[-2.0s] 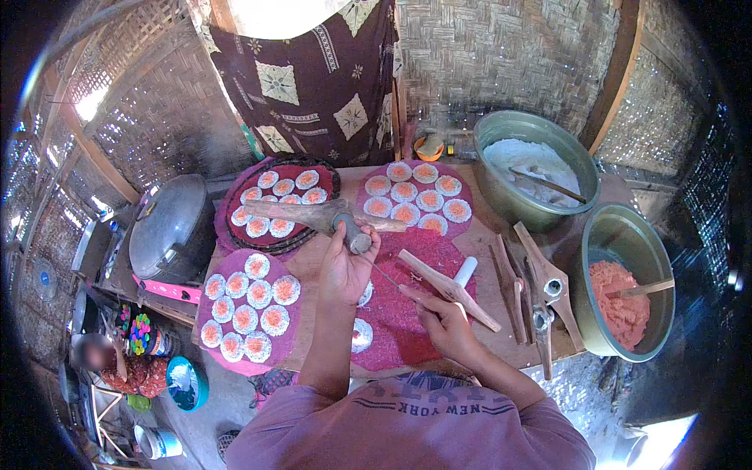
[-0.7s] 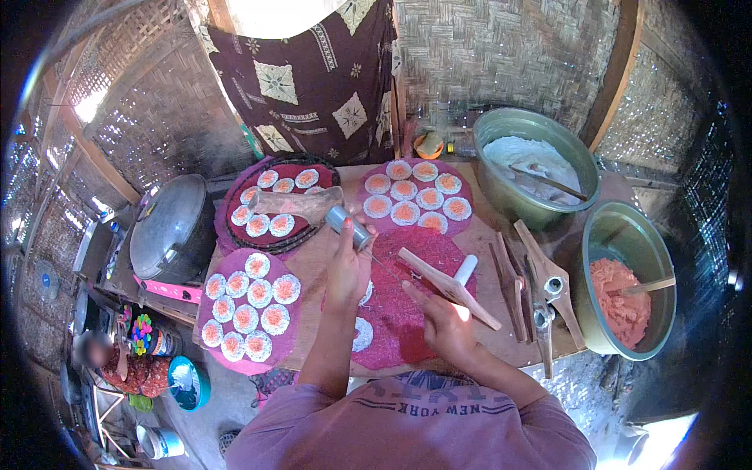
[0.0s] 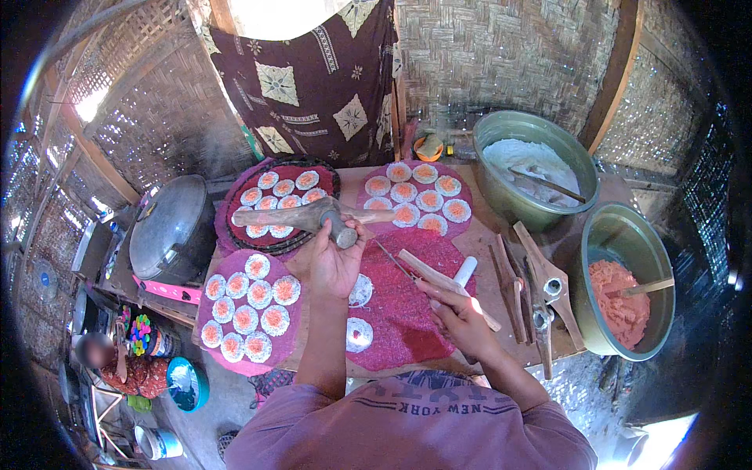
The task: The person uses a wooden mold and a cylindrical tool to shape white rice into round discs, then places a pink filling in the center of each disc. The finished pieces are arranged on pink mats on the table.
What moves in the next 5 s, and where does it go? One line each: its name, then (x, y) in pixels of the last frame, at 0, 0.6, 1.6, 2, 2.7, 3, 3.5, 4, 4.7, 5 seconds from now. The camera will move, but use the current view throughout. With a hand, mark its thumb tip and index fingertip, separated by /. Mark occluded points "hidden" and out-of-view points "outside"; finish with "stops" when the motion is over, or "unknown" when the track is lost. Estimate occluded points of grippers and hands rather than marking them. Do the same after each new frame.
wooden press mold with metal cylinder: (320, 216) (335, 215) (335, 243) (153, 318) (212, 330) (223, 329) (227, 289) (270, 248) (268, 244) (275, 243)
wooden plunger with white cylinder: (452, 287) (452, 287) (439, 278) (327, 265) stops
thin metal pick with wooden handle: (407, 273) (398, 271) (489, 289) stops
white plastic ring: (358, 290) hidden hidden (351, 289) (394, 273) (400, 306) (416, 263) stops
white rice dough piece: (360, 290) (360, 290) (360, 290) (360, 290) (360, 290) (360, 290) (353, 292) (334, 311) (369, 311) (379, 282)
left hand: (325, 220)/(337, 212) (341, 220)/(352, 216) (346, 236)/(350, 223) (189, 307)/(184, 302) (241, 315)/(228, 313) (248, 312)/(234, 313) (248, 271)/(248, 272) (297, 230)/(289, 227) (295, 224)/(292, 224) (301, 226)/(298, 227)
right hand: (432, 308)/(417, 287) (424, 303)/(409, 281) (451, 314)/(461, 305) (367, 305)/(368, 298) (412, 265)/(407, 269) (413, 282)/(409, 287) (358, 298)/(350, 276) (340, 316)/(329, 305) (376, 316)/(364, 305) (382, 285)/(377, 277)

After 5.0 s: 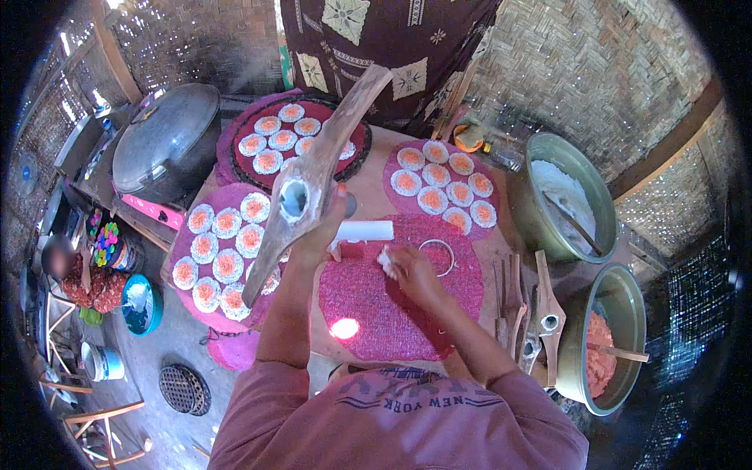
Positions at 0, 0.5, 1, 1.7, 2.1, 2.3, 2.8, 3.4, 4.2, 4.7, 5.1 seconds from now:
wooden press mold with metal cylinder: (300, 196) (288, 198) (277, 198) (281, 198) (348, 181) (457, 228) (495, 237) (454, 201) (454, 217) (443, 213) (450, 200)
white plastic ring: (436, 257) (409, 268) (361, 319) stops
wooden spatula for white dough: (573, 224) (573, 224) (573, 224) (573, 224) (573, 224) (573, 224) (573, 224) (568, 211) (575, 260) (552, 261) (580, 235)
white rice dough piece: (387, 262) (397, 288) (422, 265) (461, 321) (472, 330) (528, 289) (520, 237) (468, 195) hidden hidden hidden
left hand: (341, 186)/(334, 185) (329, 184)/(319, 172) (313, 188)/(307, 184) (321, 184)/(313, 177) (383, 196)/(375, 182) (449, 230)/(459, 215) (515, 265)/(518, 236) (474, 219)/(467, 196) (468, 199)/(465, 178) (469, 242)/(472, 215) (471, 216)/(471, 187)
right hand: (391, 267)/(388, 257) (423, 262)/(426, 258) (424, 271)/(424, 255) (462, 327)/(462, 306) (469, 329)/(471, 313) (535, 297)/(545, 273) (499, 272)/(529, 232) (573, 228)/(578, 215) (580, 269)/(566, 270) (567, 282)/(565, 252) (591, 255)/(585, 222)

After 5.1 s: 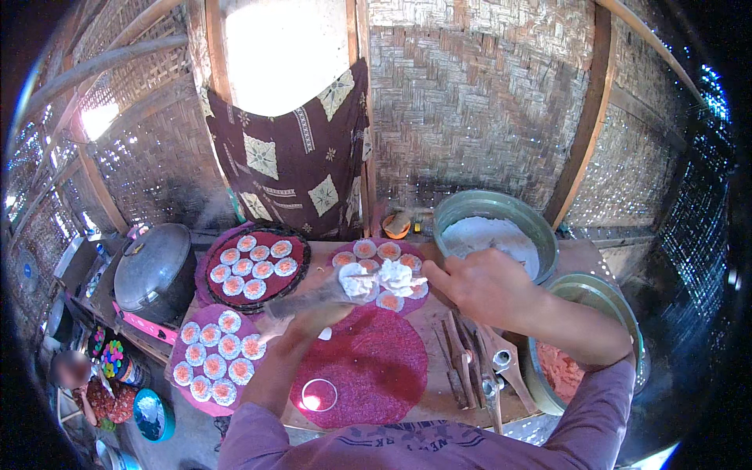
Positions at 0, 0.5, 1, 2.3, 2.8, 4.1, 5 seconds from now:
wooden press mold with metal cylinder: (343, 288) (352, 315) (328, 274) (290, 277) (320, 385) (304, 379) (313, 378)
wooden plunger with white cylinder: (276, 325) (276, 325) hidden (370, 350) (372, 362) (308, 357) (314, 362)
wooden spatula for white dough: (417, 281) (391, 302) (347, 244) (507, 267) stops
left hand: (365, 295)/(357, 273) (362, 315)/(348, 293) (352, 268)/(341, 254) (302, 286)/(306, 285) (365, 391)/(356, 366) (232, 345)/(247, 330) (253, 346)/(263, 341)
right hand: (453, 291)/(432, 267) (417, 317)/(395, 296) (394, 303)/(384, 270) (401, 317)/(358, 359) (402, 378)/(400, 318) (335, 345)/(348, 375) (350, 356)/(368, 377)

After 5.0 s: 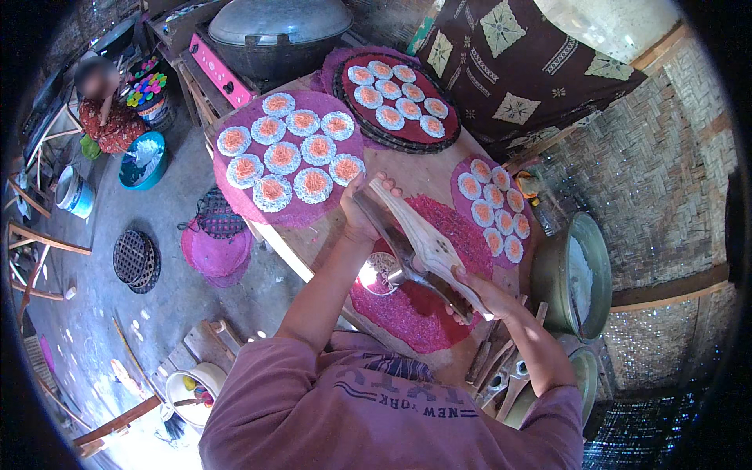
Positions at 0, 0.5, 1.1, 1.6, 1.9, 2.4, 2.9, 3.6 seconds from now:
wooden press mold with metal cylinder: (399, 256) (387, 245) (381, 230) (366, 225) (366, 232) hidden hidden (357, 190)
wooden plunger with white cylinder: (430, 247) (412, 239) (397, 206) (395, 200) (398, 209) (399, 220) (393, 230) (422, 251)
white plastic ring: (381, 274) (381, 274) (381, 274) (382, 273) (385, 274) (414, 295) (381, 280) (406, 307)
left hand: (359, 172)/(378, 177) (343, 152)/(363, 161) (308, 142)/(317, 145) (263, 106)/(281, 118) (266, 105)/(285, 120) (264, 104)/(290, 120) (254, 98)/(274, 119) (307, 107)/(345, 123)
right hand: (458, 267)/(445, 296) (443, 258)/(423, 283) (391, 265)/(388, 245) (381, 300)/(397, 247) (386, 302)/(400, 253) (409, 316)/(425, 275) (385, 299)/(391, 265) (404, 334)/(417, 295)

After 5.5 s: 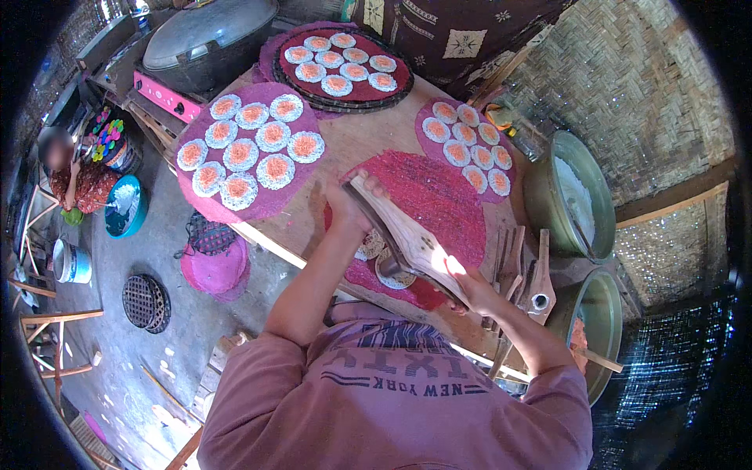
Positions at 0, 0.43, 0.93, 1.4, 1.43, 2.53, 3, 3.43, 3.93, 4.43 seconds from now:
wooden press mold with metal cylinder: (394, 258) (356, 195) (344, 216) (319, 257) (320, 256) (436, 253) (432, 247) (447, 271) (450, 269) (443, 238)
wooden plunger with white cylinder: (414, 242) (412, 226) (374, 217) (327, 288) (328, 287) (463, 245) (456, 242) (470, 259) (468, 252) (456, 214)
white plastic ring: (396, 270) (396, 270) (394, 267) (398, 261) (399, 262) (434, 270) stops
left hand: (335, 165)/(361, 174) (335, 152)/(342, 165) (246, 104)/(269, 136) (167, 152)/(232, 256) (168, 151)/(231, 255) (384, 148)/(412, 169) (386, 154)/(406, 173) (406, 175)/(422, 194) (412, 167)/(415, 184) (375, 131)/(384, 149)
right hand: (452, 259)/(441, 287) (445, 228)/(401, 242) (403, 267)/(406, 229) (398, 291)/(411, 237) (399, 291)/(412, 237) (492, 251)/(471, 290) (484, 251)/(475, 287) (496, 271)/(490, 306) (511, 259)/(467, 264) (450, 276)/(452, 260)

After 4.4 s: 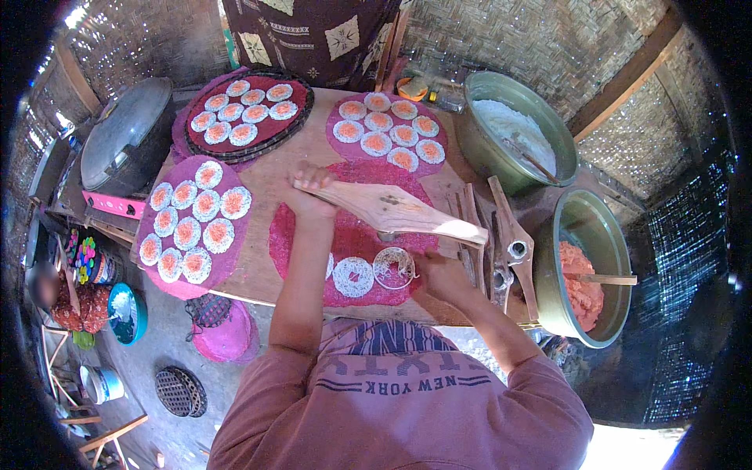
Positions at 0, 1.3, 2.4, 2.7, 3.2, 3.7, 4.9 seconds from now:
wooden press mold with metal cylinder: (388, 236) (291, 266) (406, 296) (406, 187) (238, 200) (296, 195) (372, 168)
wooden plunger with white cylinder: (390, 208) (293, 315) (406, 291) (435, 223) (479, 134) (356, 199) (372, 209)
thin metal pick with wooden handle: (463, 253) (463, 253) (463, 253) (463, 253) (463, 253) (463, 253) (492, 242)
left hand: (282, 168)/(295, 181) (126, 208)/(171, 278) (425, 304)/(438, 282) (438, 290)/(450, 271) (266, 213)/(262, 181) (296, 189)/(287, 165) (363, 175)/(361, 155)
right hand: (417, 267)/(414, 250) (418, 278)/(405, 256) (463, 234)/(458, 254) (478, 343)/(469, 302) (546, 65)/(556, 54) (404, 192)/(410, 190) (482, 260)/(493, 232)

